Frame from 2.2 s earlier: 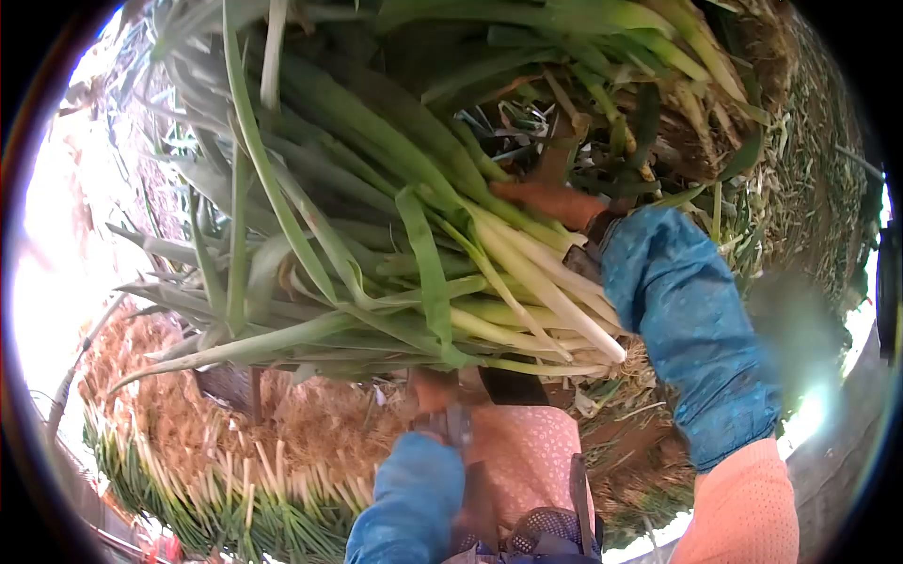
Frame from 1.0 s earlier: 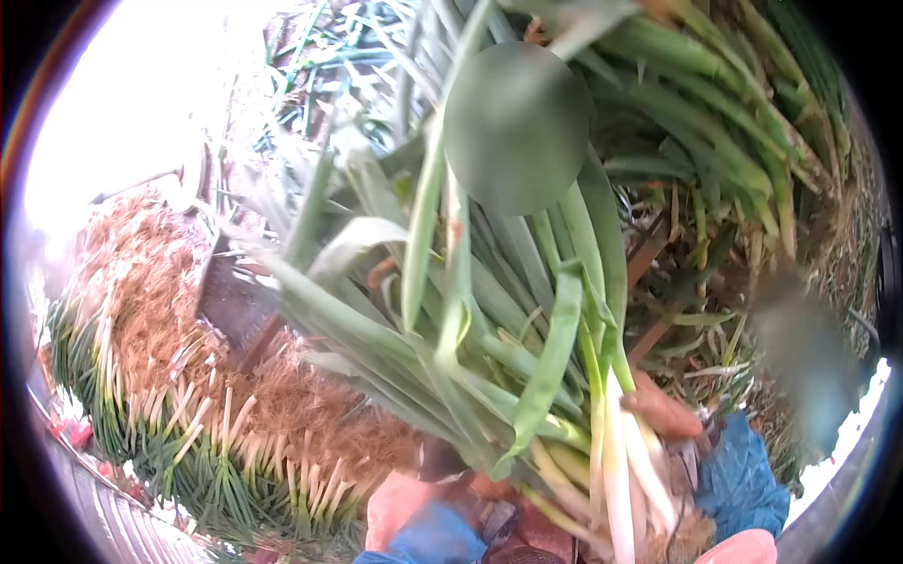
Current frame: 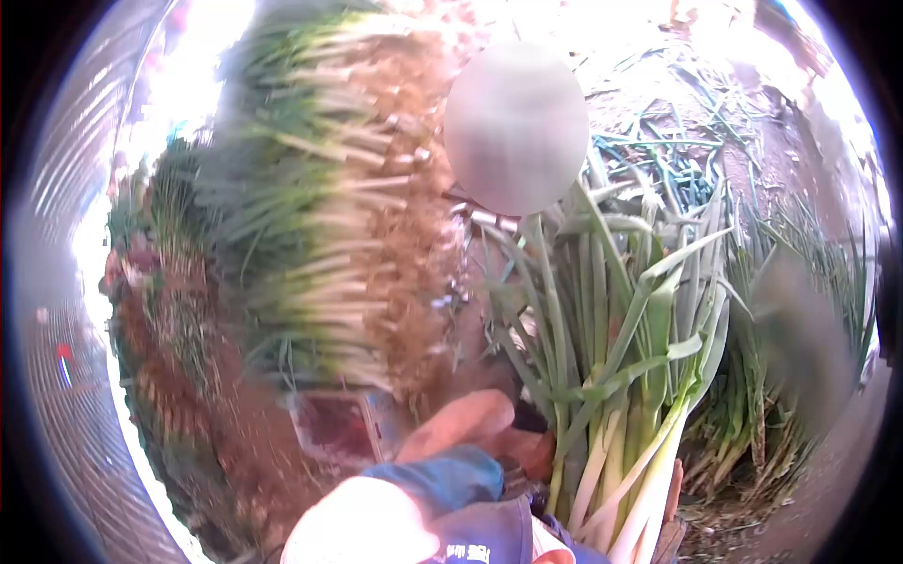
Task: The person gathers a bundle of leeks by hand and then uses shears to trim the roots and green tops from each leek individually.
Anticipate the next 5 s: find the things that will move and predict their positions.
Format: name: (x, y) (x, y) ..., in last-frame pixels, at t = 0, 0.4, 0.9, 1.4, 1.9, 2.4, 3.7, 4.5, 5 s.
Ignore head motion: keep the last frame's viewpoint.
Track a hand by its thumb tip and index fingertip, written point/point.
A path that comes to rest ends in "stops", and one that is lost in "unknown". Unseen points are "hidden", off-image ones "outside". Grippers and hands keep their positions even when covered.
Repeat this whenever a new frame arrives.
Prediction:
bundle of peeled leeks: (621, 381) (590, 356) (344, 267) (275, 266) (292, 272) (303, 273) (300, 272) hidden hidden
left hand: (559, 432)/(548, 424) (534, 432)/(529, 423) (340, 368)/(359, 364) (263, 308)/(277, 320) (264, 281)/(254, 303) (262, 276)/(255, 295) (282, 293)/(273, 295) (314, 403)/(315, 397) (440, 294)/(440, 282)
right hand: (596, 467)/(598, 453) (548, 477)/(557, 457) (353, 422)/(363, 391) (262, 255)/(261, 246) (262, 266)/(252, 259) (253, 258)/(250, 253) (344, 275)/(335, 257) (526, 489)/(535, 488) (502, 389)/(509, 380)

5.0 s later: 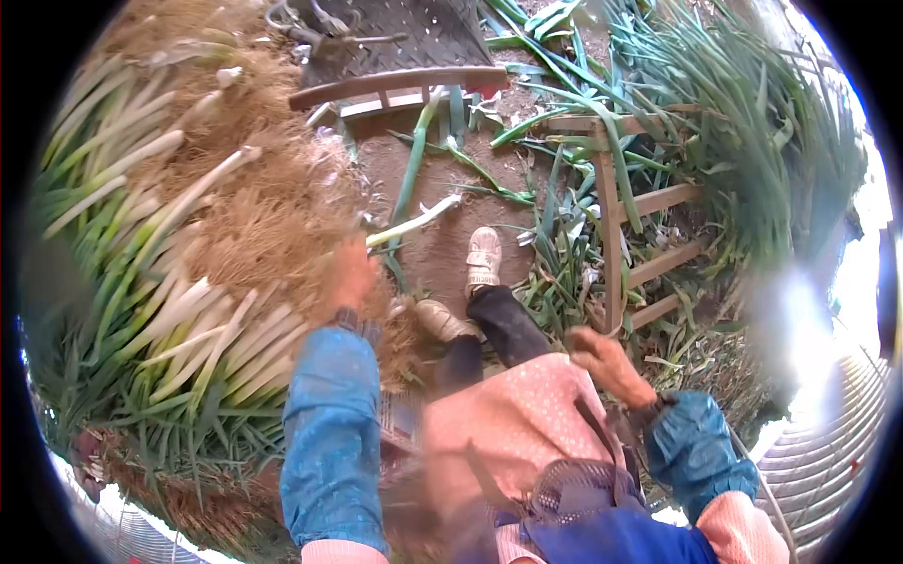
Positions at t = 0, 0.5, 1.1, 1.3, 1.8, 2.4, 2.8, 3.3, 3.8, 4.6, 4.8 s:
single peeled leek: (402, 228) (409, 251) (564, 319) (562, 380) (282, 489) (131, 395) (132, 369) (132, 369) hidden hidden hidden
cloth-wrapped metal trimming tool: (322, 24) (322, 24) (322, 24) (322, 24) (322, 24) (322, 24) (322, 24) (323, 41) hidden outside outside
left hand: (377, 259)/(364, 241) (390, 254)/(387, 253) (653, 382)/(650, 380) (654, 477)/(651, 472) outside (158, 517)/(128, 506) (328, 507)/(306, 493) (334, 475)/(310, 440) (181, 551)/(109, 509) outside outside
right hand: (577, 358)/(572, 337) (574, 337)/(581, 298) (724, 426)/(724, 411) (743, 489)/(740, 467) (757, 500)/(748, 505) (692, 398)/(701, 374) (502, 129)/(493, 96) (351, 56)/(370, 59) unknown

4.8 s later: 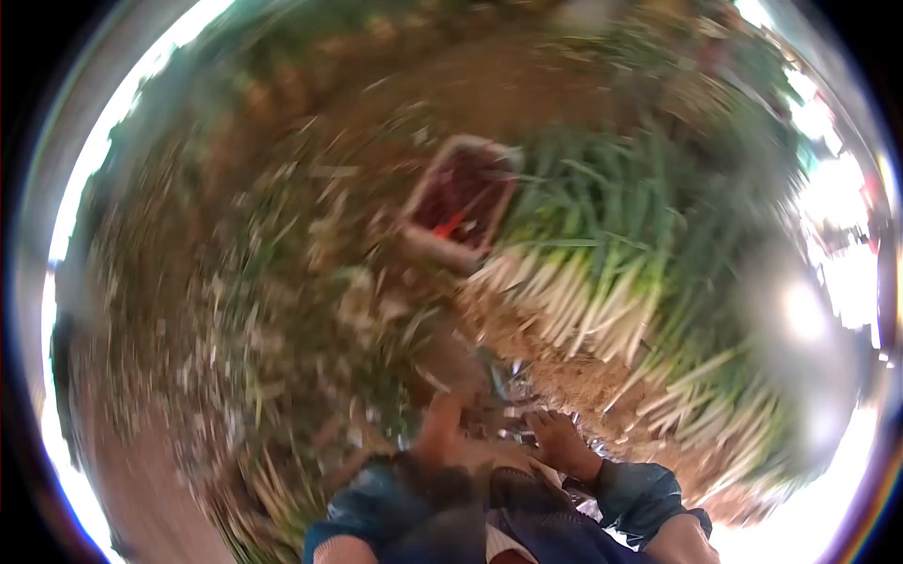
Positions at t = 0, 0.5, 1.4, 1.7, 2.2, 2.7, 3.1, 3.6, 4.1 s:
cloth-wrapped metal trimming tool: (480, 517) (368, 487) (408, 534) (399, 550) outside (319, 555) (330, 556) outside outside
leek with roots: hidden hidden (312, 540) (312, 540) (312, 540) (305, 540) (311, 534) (311, 552) (310, 559)
left hand: (468, 385)/(478, 388) (323, 474)/(339, 467) (380, 547)/(385, 536) outside/(382, 558) outside (320, 555)/(320, 557) (328, 547)/(330, 546) (325, 563)/(325, 559) outside
right hand: (522, 447)/(526, 419) (400, 511)/(391, 486) (414, 538)/(381, 530) (413, 555)/(383, 552) outside outside/(321, 558) outside/(333, 560) outside outside

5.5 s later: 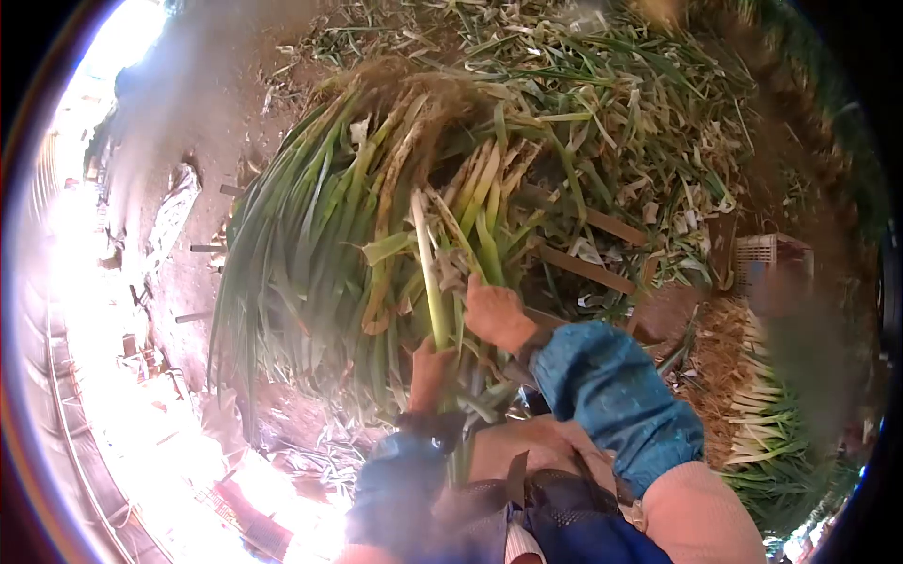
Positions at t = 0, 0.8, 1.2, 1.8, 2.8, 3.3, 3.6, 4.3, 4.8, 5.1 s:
cloth-wrapped metal trimming tool: (453, 271) (534, 261) (566, 318) (577, 335) (569, 312) (562, 289) (572, 274) (528, 311) (495, 323) (496, 336)
leek with roots: (436, 303) (511, 281) (557, 303) (553, 315) (553, 315) hidden hidden hidden hidden hidden
leek with roots: hidden hidden (546, 278) (547, 294) (559, 286) (566, 286) (586, 288) stops
thick leek with roots: hidden hidden (467, 224) (467, 224) (467, 224) (467, 224) (467, 224) (467, 240) (471, 255) (472, 255)
left hand: (451, 350)/(451, 340) (513, 328)/(499, 306) (544, 338)/(544, 328) (538, 327)/(531, 321) (531, 325)/(532, 325) (525, 332)/(526, 334) (543, 344)/(544, 342) (460, 275)/(450, 265) (464, 295)/(454, 289) (463, 294)/(454, 291)
right hand: (474, 304)/(481, 286) (541, 302)/(555, 277) (574, 349)/(585, 327) (581, 370)/(594, 348) (572, 345)/(586, 330) (562, 323)/(574, 311) (570, 310)/(584, 300) (532, 357)/(548, 329) (503, 366)/(519, 340) (503, 383)/(520, 355)

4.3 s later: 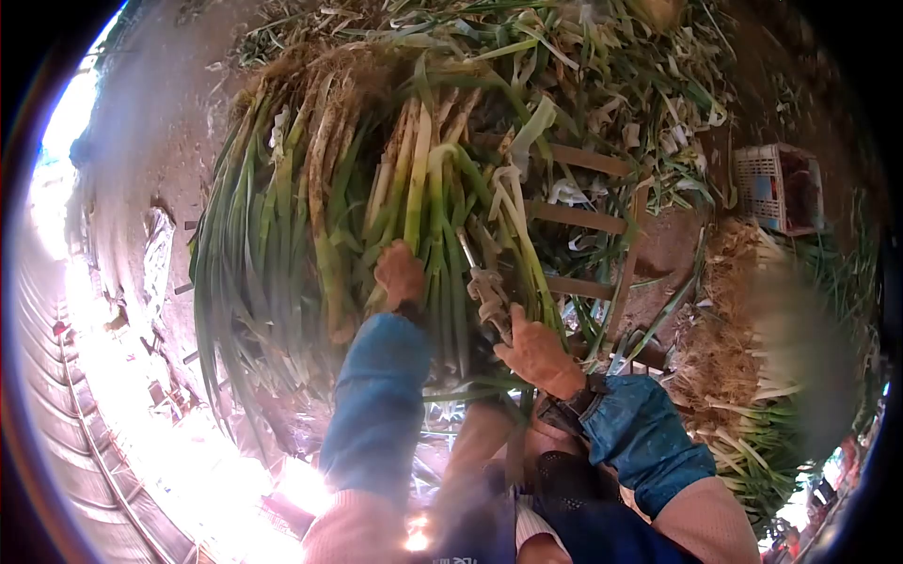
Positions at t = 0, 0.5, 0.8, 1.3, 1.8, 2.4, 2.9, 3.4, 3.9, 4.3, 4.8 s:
cloth-wrapped metal trimming tool: (487, 293) (450, 316) (451, 332) (445, 248) (431, 251) (426, 213) (444, 217) (523, 242) (487, 293) (476, 282) (466, 330)
thick leek with roots: (413, 219) (414, 239) (413, 240) (413, 260) (397, 262) (396, 276) (417, 293) (522, 260) (523, 243) stops
leek with roots: hidden hidden hidden hidden hidden hidden (397, 177) (397, 177) (450, 210) (445, 219) (432, 232)
left hand: (412, 260)/(400, 253) (416, 286)/(405, 281) (414, 286)/(404, 285) (419, 317)/(405, 311) (407, 329)/(398, 320) (408, 340)/(403, 332) (433, 375)/(432, 362) (506, 308)/(495, 295) (457, 257)/(441, 261) (453, 269)/(435, 268) (449, 283)/(429, 287)
right hand: (499, 347)/(516, 310) (469, 363)/(483, 329) (469, 385)/(484, 349) (459, 288)/(477, 254) (455, 295)/(468, 259) (447, 248)/(459, 220) (459, 250)/(473, 231) (533, 283)/(550, 257) (499, 343)/(517, 309) (489, 331)/(506, 299) (480, 378)/(498, 339)

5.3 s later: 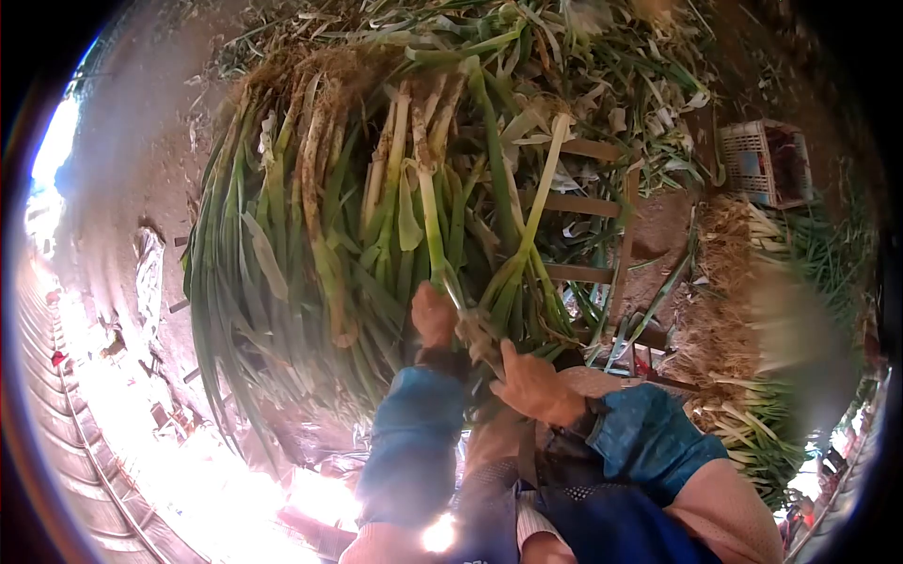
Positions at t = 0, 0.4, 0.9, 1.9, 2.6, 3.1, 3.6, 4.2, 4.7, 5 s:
cloth-wrapped metal trimming tool: (476, 334) (470, 263) (455, 258) (462, 201) (448, 266) (445, 272) (451, 279) (451, 262) (444, 206) (440, 211)
leek with roots: (433, 240) (441, 251) (428, 271) (434, 292) (488, 237) stops
leek with roots: (389, 209) (389, 209) (389, 209) (389, 209) (386, 206) (406, 209) (400, 221) (414, 227) (441, 272) (449, 295)
left hand: (446, 289)/(434, 293) (459, 309)/(442, 307) (446, 333)/(436, 328) (454, 364)/(455, 354) (384, 242)/(381, 237) (401, 263)/(387, 255) (402, 264)/(397, 260) (418, 271)/(410, 260) (453, 327)/(451, 316) (463, 344)/(461, 332)
right hand: (496, 380)/(509, 348) (483, 308)/(497, 278) (472, 298)/(484, 267) (474, 246)/(487, 221) (472, 314)/(482, 277) (466, 318)/(477, 276) (475, 328)/(484, 287) (473, 306)/(486, 265) (467, 241)/(474, 213) (467, 249)/(473, 209)

